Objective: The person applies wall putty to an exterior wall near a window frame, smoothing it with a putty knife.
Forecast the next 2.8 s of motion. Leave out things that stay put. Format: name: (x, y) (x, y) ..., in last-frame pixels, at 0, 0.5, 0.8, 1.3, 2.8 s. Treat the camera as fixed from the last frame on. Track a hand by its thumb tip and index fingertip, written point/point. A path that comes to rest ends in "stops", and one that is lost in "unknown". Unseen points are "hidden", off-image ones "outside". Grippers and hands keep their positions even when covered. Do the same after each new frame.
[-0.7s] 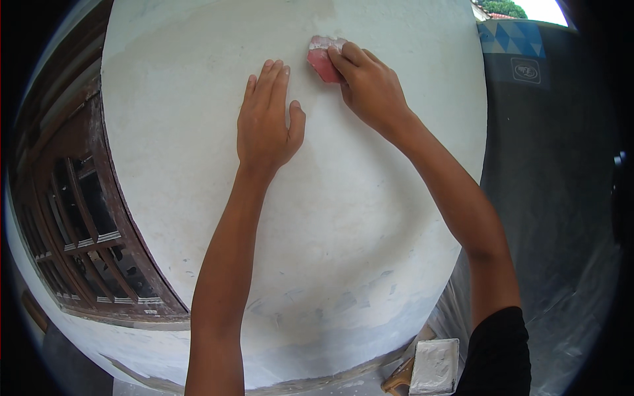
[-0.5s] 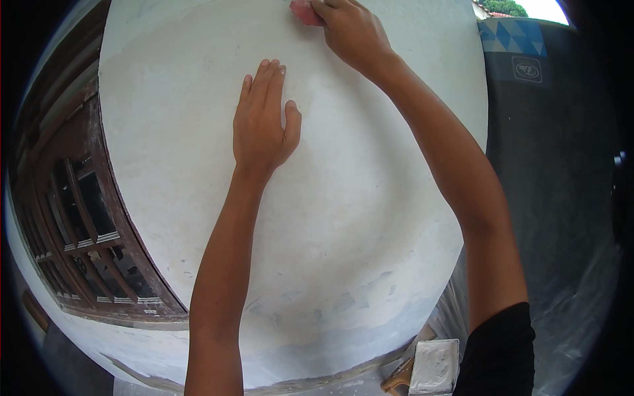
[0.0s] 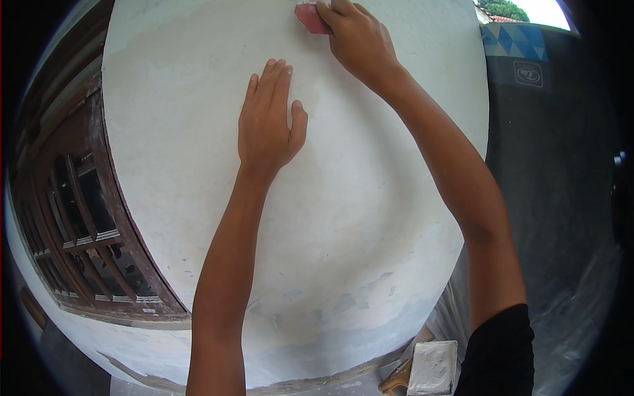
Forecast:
red plastic putty scraper: (312, 16) (316, 24) (311, 45) (334, 15) (334, 6)
right hand: (333, 30)/(318, 11) (341, 40)/(325, 20) (335, 55)/(318, 34) (352, 22)/(340, 10) (344, 17)/outside

